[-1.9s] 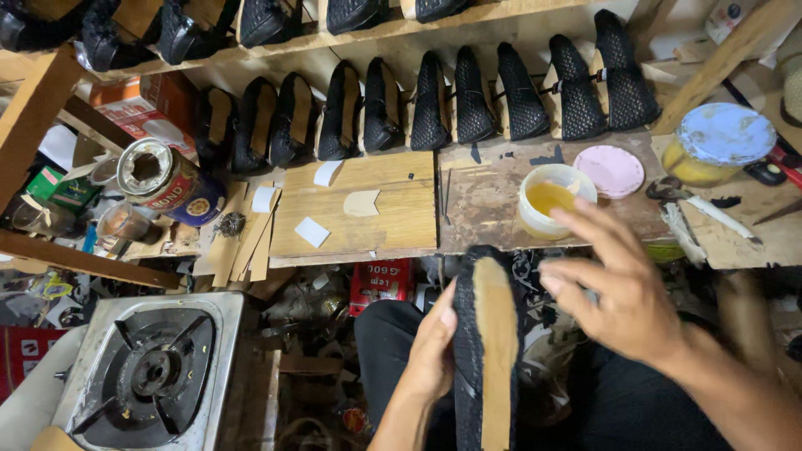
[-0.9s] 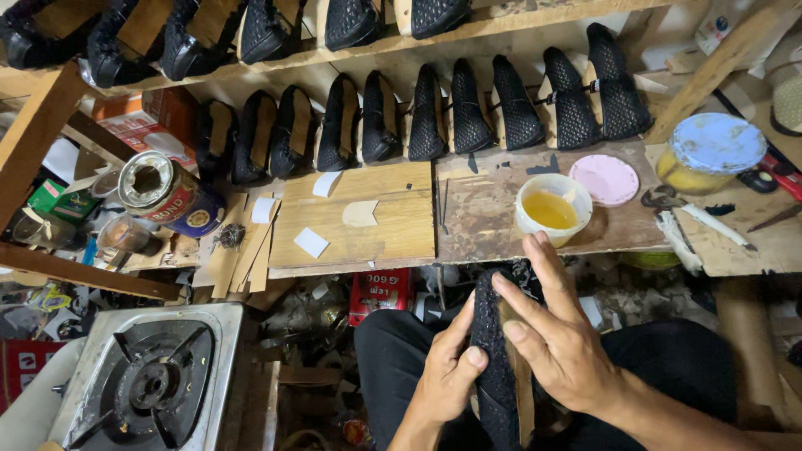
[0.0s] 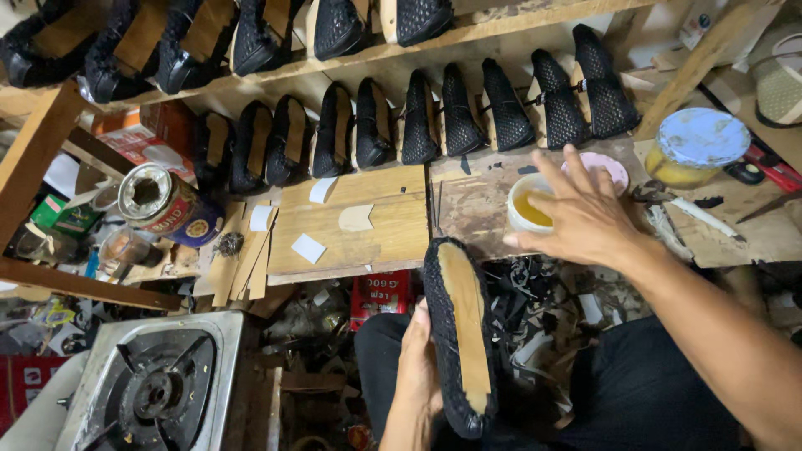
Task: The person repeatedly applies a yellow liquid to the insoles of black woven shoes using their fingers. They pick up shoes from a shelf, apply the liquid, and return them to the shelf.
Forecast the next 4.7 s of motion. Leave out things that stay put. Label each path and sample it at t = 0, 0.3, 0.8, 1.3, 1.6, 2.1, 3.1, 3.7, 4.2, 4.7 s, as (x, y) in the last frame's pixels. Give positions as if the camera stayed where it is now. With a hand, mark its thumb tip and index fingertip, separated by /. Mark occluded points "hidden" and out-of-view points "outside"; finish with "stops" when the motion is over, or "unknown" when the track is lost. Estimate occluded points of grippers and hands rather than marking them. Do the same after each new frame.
black woven shoe with tan sole: (461, 336) (475, 338) (499, 321) (465, 321) (474, 313) (480, 284) (509, 291) (510, 300) (506, 302) (496, 298)
left hand: (420, 310)/(449, 289) (443, 313)/(448, 277) (466, 294)/(471, 260) (434, 313)/(466, 285) (446, 316)/(460, 279) (460, 287)/(456, 248) (483, 290)/(481, 250) (488, 289)/(496, 256) (480, 284)/(496, 256) (472, 284)/(478, 253)
right hand: (514, 243)/(528, 198) (550, 228)/(559, 255) (519, 389)/(496, 344) (543, 264)/(539, 243) (523, 252)/(535, 212) (550, 354)/(524, 338) (528, 399)/(502, 366) (523, 412)/(499, 389) (519, 412)/(496, 386) (527, 425)/(505, 400)

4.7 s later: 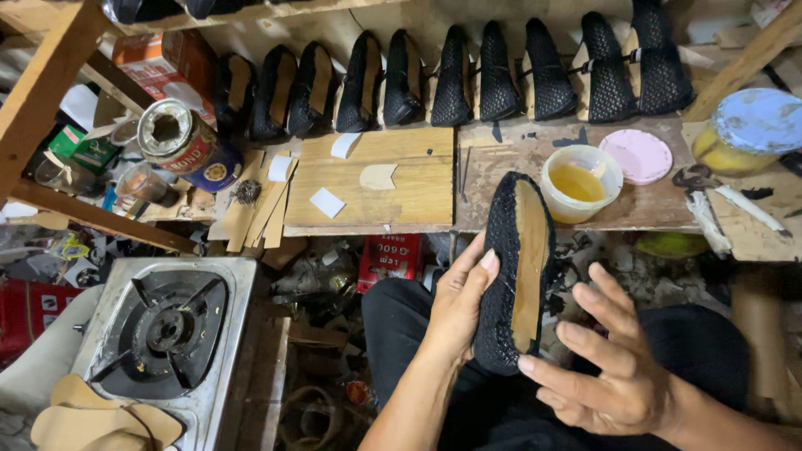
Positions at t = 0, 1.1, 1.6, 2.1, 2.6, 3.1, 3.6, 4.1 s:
black woven shoe with tan sole: (515, 272) (528, 290) (519, 294) (448, 280) (466, 320) (480, 324) (500, 326) (494, 323)
left hand: (492, 255)/(500, 224) (511, 299)/(497, 243) (493, 294)/(493, 245) (398, 267)/(450, 246) (425, 292)/(480, 268) (444, 307)/(471, 270) (466, 305)/(489, 270) (457, 301)/(477, 265)
right hand: (537, 396)/(518, 370) (545, 366)/(529, 342) (559, 329)/(549, 293) (550, 363)/(579, 273) (564, 227)/(572, 189) (578, 200)/(584, 203) (556, 274)/(536, 239) (539, 271)/(531, 256)

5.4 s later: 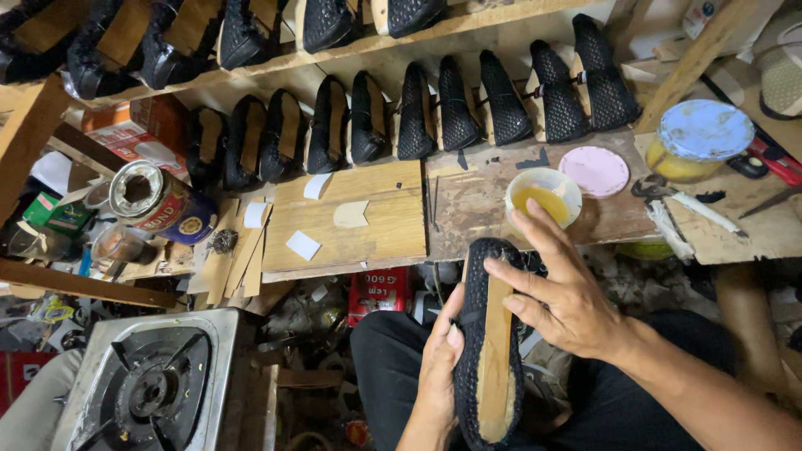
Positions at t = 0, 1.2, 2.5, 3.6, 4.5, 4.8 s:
black woven shoe with tan sole: (490, 346) (478, 338) (493, 338) (484, 350) (460, 341) (467, 335)
left hand: (455, 333)/(466, 288) (436, 323)/(458, 281) (454, 327)/(473, 284) (440, 346)/(480, 293) (413, 331)/(468, 310) (422, 324)/(445, 284)
right hand: (512, 298)/(490, 264) (507, 290)/(503, 265) (507, 308)/(488, 286) (544, 293)/(529, 263) (528, 246)/(535, 215) (521, 245)/(535, 214)

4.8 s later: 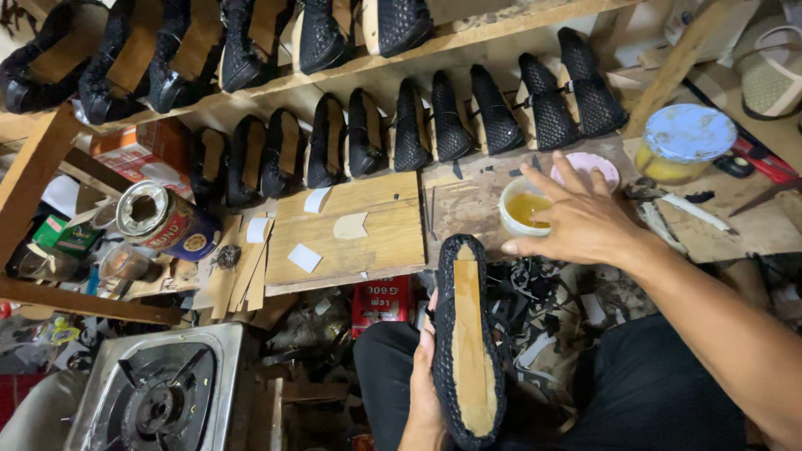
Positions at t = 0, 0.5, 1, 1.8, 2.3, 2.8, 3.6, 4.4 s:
black woven shoe with tan sole: (467, 341) (491, 333) (494, 332) (474, 320) (483, 307) (489, 312) (475, 306) (478, 292)
left hand: (422, 331)/(445, 291) (449, 323)/(465, 281) (456, 323)/(464, 281) (433, 317)/(442, 274) (445, 309)/(453, 259) (452, 307)/(461, 261) (437, 304)/(446, 262) (442, 284)/(451, 249)
right hand: (518, 250)/(531, 220) (502, 368)/(481, 317) (505, 347)/(487, 314) (518, 251)/(532, 219) (507, 392)/(483, 340) (511, 372)/(486, 352) (531, 249)/(545, 230) (491, 390)/(462, 347)

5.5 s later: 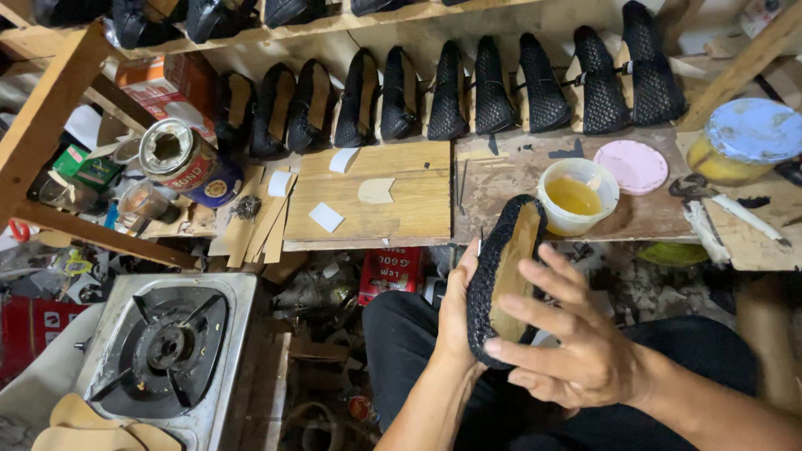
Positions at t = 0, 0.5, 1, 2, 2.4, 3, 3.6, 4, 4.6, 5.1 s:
black woven shoe with tan sole: (505, 281) (502, 279) (502, 274) (504, 279) (501, 292) (475, 306) (487, 302) (493, 290) (492, 276) (497, 275)
left hand: (465, 260)/(491, 232) (456, 258)/(490, 232) (455, 259)/(485, 235) (459, 285)/(471, 233) (459, 306)/(468, 241) (426, 316)/(458, 251) (436, 310)/(468, 250) (447, 290)/(471, 240) (450, 272)/(475, 233) (461, 257)/(488, 227)
right hand: (512, 382)/(490, 349) (511, 377)/(497, 349) (519, 388)/(501, 353) (511, 399)/(489, 358) (526, 299)/(515, 272) (563, 211)/(586, 203) (608, 245)/(569, 253) (516, 372)/(492, 345) (533, 326)/(512, 291) (540, 344)/(510, 309)

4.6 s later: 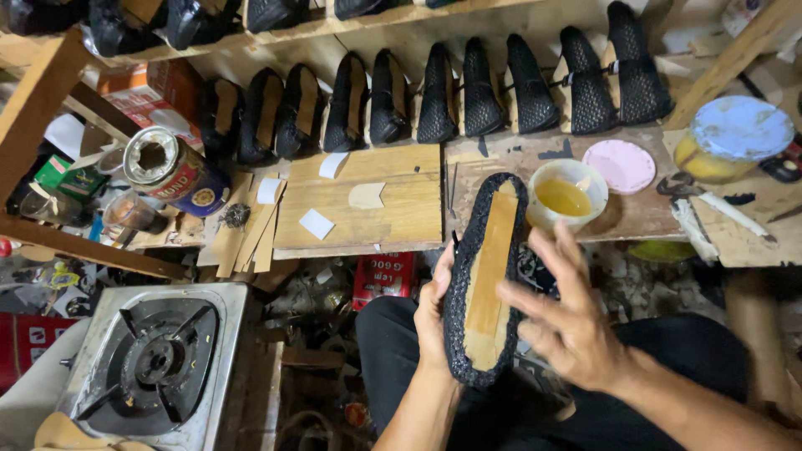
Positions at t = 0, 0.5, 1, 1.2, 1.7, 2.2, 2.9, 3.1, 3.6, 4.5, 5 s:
black woven shoe with tan sole: (485, 279) (490, 277) (488, 276) (483, 281) (496, 293) (509, 326) (508, 318) (507, 313) (507, 309) (487, 301) (489, 255)
left hand: (442, 276)/(467, 236) (453, 261)/(479, 229) (451, 264)/(476, 233) (444, 268)/(473, 238) (443, 293)/(474, 246) (459, 334)/(486, 271) (468, 328)/(485, 268) (472, 324)/(486, 264) (472, 314)/(483, 260) (418, 276)/(476, 258) (415, 246)/(464, 238)
right hand: (526, 328)/(505, 294) (534, 347)/(503, 313) (516, 394)/(495, 358) (544, 365)/(520, 327) (527, 366)/(514, 333) (565, 285)/(562, 243) (530, 319)/(525, 279) (527, 334)/(515, 299) (512, 373)/(498, 340) (575, 317)/(589, 232) (575, 345)/(588, 247)

